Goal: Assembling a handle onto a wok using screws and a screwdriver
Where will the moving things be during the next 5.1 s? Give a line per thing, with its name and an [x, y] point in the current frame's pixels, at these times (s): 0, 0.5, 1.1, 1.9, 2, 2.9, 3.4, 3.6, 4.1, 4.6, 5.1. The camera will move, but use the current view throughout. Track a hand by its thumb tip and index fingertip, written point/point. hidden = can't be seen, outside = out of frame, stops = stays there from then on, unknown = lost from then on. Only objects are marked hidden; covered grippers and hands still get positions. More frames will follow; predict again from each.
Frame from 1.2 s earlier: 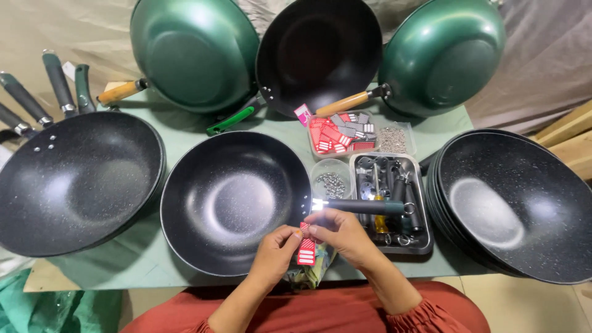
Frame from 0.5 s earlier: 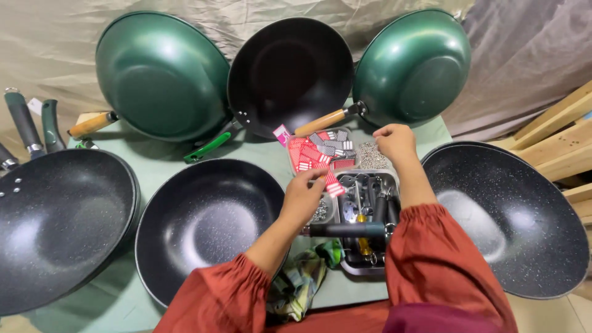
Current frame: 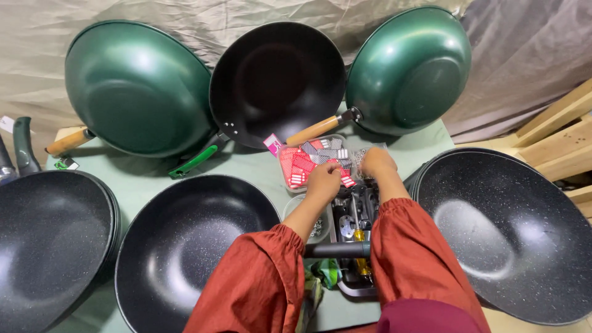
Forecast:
red and white striped tag: [345, 178] [348, 181] [348, 182] [336, 219] [320, 240] [275, 328] [275, 331] outside stops
left hand: [337, 170]/[340, 167] [340, 174]/[344, 170] [340, 174]/[343, 170] [328, 216]/[327, 202] [317, 238]/[315, 228] [273, 316]/[277, 320] [268, 329]/[278, 308] [271, 330]/[279, 313] [277, 328]/[276, 297] stops
right hand: [363, 165]/[365, 166] [365, 162]/[366, 162] [365, 154]/[366, 154] [337, 206]/[332, 205] [325, 237]/[322, 236] [296, 321]/[287, 313] [290, 313]/[288, 305] [289, 315]/[287, 315] [285, 308]/[284, 305] stops

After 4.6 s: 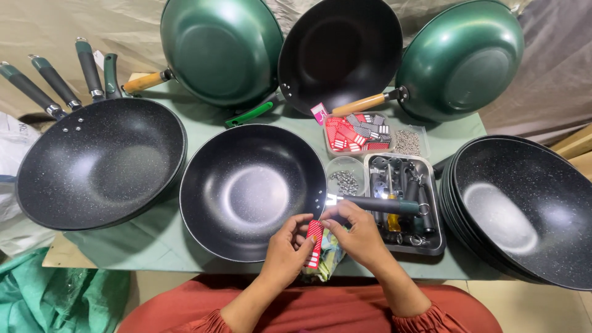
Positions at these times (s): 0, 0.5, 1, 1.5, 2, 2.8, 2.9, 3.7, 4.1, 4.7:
red and white striped tag: [314, 245] [314, 247] [314, 246] [314, 247] [314, 246] [304, 236] [303, 233] [306, 217] [304, 227] hidden
small metal ball chain: hidden hidden hidden hidden hidden [313, 228] [310, 231] [306, 222] [302, 220] [312, 221]
left hand: [313, 239]/[313, 217] [313, 240]/[314, 219] [313, 239]/[314, 219] [313, 241]/[314, 220] [313, 240]/[313, 219] [302, 223]/[306, 220] [300, 221]/[304, 217] [295, 216]/[292, 205] [300, 219]/[297, 210] [311, 224]/[309, 224]
right hand: [323, 221]/[322, 221] [322, 223]/[322, 222] [321, 225]/[320, 224] [321, 223]/[321, 222] [320, 228]/[318, 226] [314, 233]/[316, 225] [314, 233]/[316, 226] [316, 225]/[312, 219] [317, 233]/[308, 222] [319, 223]/[317, 220]

